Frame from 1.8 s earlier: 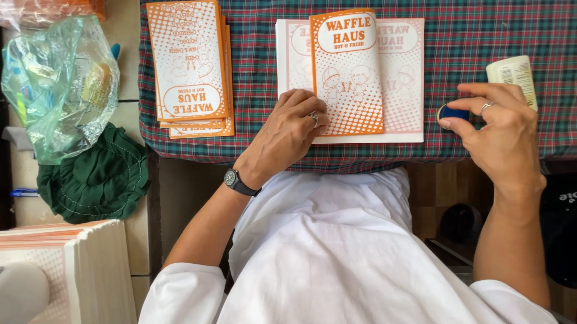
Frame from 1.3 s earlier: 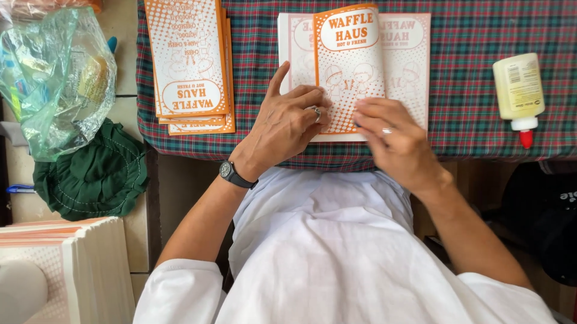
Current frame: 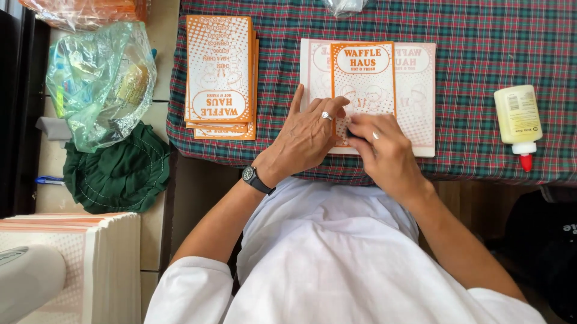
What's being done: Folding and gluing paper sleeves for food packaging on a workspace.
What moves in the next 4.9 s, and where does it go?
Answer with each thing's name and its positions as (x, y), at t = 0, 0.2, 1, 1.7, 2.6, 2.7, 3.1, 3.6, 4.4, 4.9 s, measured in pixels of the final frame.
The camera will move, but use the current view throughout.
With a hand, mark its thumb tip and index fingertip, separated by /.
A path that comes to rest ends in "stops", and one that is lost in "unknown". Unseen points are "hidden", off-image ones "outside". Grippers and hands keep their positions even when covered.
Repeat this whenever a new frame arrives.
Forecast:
orange Waffle Haus paper sleeve: (363, 93) (364, 94) (341, 127) (224, 69) (225, 78) stops
small round blue-lidded jar: (352, 131) (417, 133) (477, 128) (477, 121) stops
pale printed Waffle Haus sheet: (408, 95) (408, 95) (408, 95) (408, 95) (408, 95) (408, 95) (371, 95) stops
left hand: (336, 138)/(345, 102) (334, 132)/(353, 112) (340, 164)/(344, 169) (258, 54)/(200, 50) (306, 152)/(305, 118) (308, 147)/(301, 138) (312, 149)/(307, 139) (313, 151)/(308, 137) (314, 147)/(309, 140) (314, 145)/(309, 138)
right hand: (346, 139)/(347, 130) (410, 135)/(413, 128) (470, 129)/(475, 121) (446, 123)/(458, 118) (412, 151)/(430, 137) (413, 152)/(431, 138) (412, 154)/(430, 139) (412, 155)/(431, 137) (413, 156)/(432, 139) (375, 147)/(379, 142)

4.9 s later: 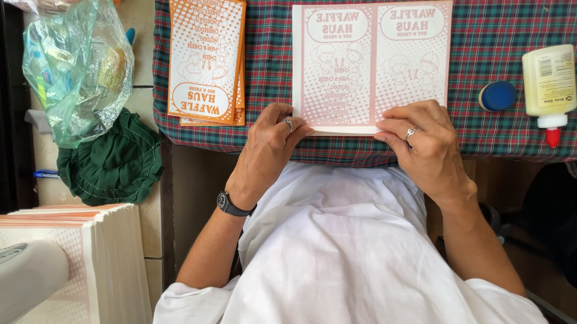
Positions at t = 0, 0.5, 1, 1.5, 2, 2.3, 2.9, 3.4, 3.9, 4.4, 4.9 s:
left hand: (308, 129)/(302, 122) (308, 129)/(302, 123) (308, 132)/(301, 122) (310, 138)/(294, 111) (311, 135)/(300, 119) (310, 134)/(303, 121) (310, 133)/(304, 123) (310, 126)/(300, 122) (304, 125)/(298, 120) (302, 135)/(293, 125) (299, 120)/(293, 123)
right hand: (375, 130)/(379, 124) (377, 129)/(381, 125) (376, 126)/(380, 123) (422, 141)/(458, 104) (422, 136)/(441, 124) (424, 135)/(439, 123) (401, 126)/(416, 114) (353, 125)/(357, 126) (353, 127)/(356, 127) (350, 126)/(357, 128) (352, 118)/(359, 121)

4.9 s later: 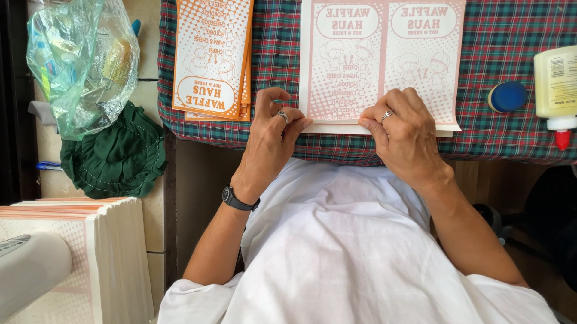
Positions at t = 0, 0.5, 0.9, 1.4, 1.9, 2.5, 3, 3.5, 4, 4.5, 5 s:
small round blue-lidded jar: (508, 96) (508, 96) (508, 96) (508, 96) (508, 96) (508, 96) (508, 96) (508, 96) (508, 96) (507, 96) (432, 122)
left hand: (306, 117)/(300, 119) (307, 111)/(301, 118) (306, 111)/(302, 117) (323, 122)/(327, 122) (319, 139)/(341, 118) (353, 164)/(371, 116) (356, 166)/(382, 118) (357, 167)/(390, 119) (344, 135)/(391, 117) (336, 134)/(391, 117) (341, 137)/(387, 117)
right hand: (361, 115)/(368, 119) (360, 113)/(368, 113) (362, 115)/(367, 112) (363, 117)/(368, 114) (363, 117)/(369, 115) (384, 119)/(393, 114) (406, 120)/(418, 117) (417, 123)/(430, 118) (427, 121)/(453, 110) (485, 108)/(505, 93) (419, 126)/(424, 119)

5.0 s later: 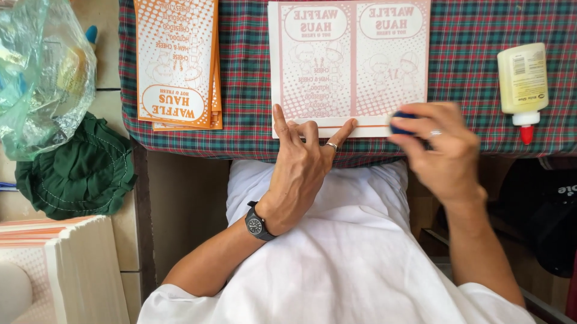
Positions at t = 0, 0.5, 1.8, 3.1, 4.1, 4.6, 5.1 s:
small round blue-lidded jar: (404, 123) (426, 123) (316, 130) (253, 116) (241, 114) stops
left hand: (315, 142)/(360, 120) (312, 141)/(358, 119) (320, 161)/(305, 113) (266, 125)/(256, 110) (275, 122)/(275, 133) (292, 130)/(290, 126) (317, 117)/(317, 122)
right hand: (391, 129)/(395, 122) (413, 129)/(423, 119) (300, 143)/(304, 119) (337, 136)/(340, 129) (335, 128)/(341, 127) (325, 124)/(331, 129) (399, 97)/(391, 104)

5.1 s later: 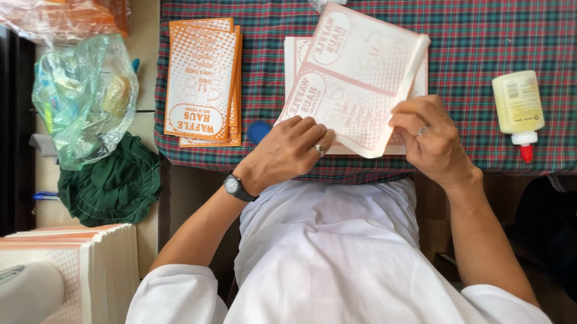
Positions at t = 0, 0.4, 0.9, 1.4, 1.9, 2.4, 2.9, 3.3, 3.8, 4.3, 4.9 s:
pale printed Waffle Haus sheet: (353, 81) (365, 72) (354, 75) stops
left hand: (326, 132)/(326, 137) (350, 136)/(348, 151) (357, 141)/(352, 164) (373, 150)/(357, 147) (394, 131)/(390, 131) (391, 128)/(386, 129) (393, 127)/(385, 129) (393, 127)/(384, 130) (389, 133)/(381, 129) (355, 130)/(346, 130) (324, 131)/(318, 133)
right hand: (400, 116)/(393, 122) (412, 136)/(412, 136) (414, 132)/(413, 132) (403, 139)/(409, 139) (411, 134)/(412, 126) (411, 130)/(416, 132) (412, 132)/(414, 133) (411, 131)/(430, 122) (417, 151)/(403, 149) (390, 154)/(380, 137) (387, 153)/(378, 134)

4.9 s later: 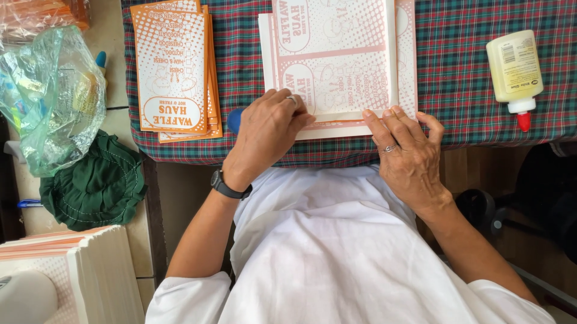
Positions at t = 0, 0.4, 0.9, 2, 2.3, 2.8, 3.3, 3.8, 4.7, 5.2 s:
small round blue-lidded jar: (237, 120) (237, 120) (237, 120) (237, 120) (237, 120) (238, 116) (272, 130) (265, 125) (265, 118) (265, 114)
pale printed Waffle Haus sheet: (335, 52) (331, 54) (330, 56) (327, 58) (328, 58) (331, 57) (329, 58) stops
left hand: (308, 115)/(301, 118) (292, 119)/(283, 124) (294, 121)/(282, 126) (295, 137)/(299, 126) (320, 150)/(321, 126) (244, 127)/(247, 105) (288, 137)/(285, 120) (276, 130)/(269, 115) (373, 137)/(376, 113) (267, 123)/(258, 102)
right hand: (375, 134)/(364, 114) (377, 135)/(356, 119) (377, 135)/(358, 121) (386, 132)/(349, 122) (370, 134)/(349, 124) (359, 141)/(348, 124) (360, 141)/(349, 124) (357, 143)/(354, 115) (381, 144)/(393, 105) (383, 145)/(380, 111)

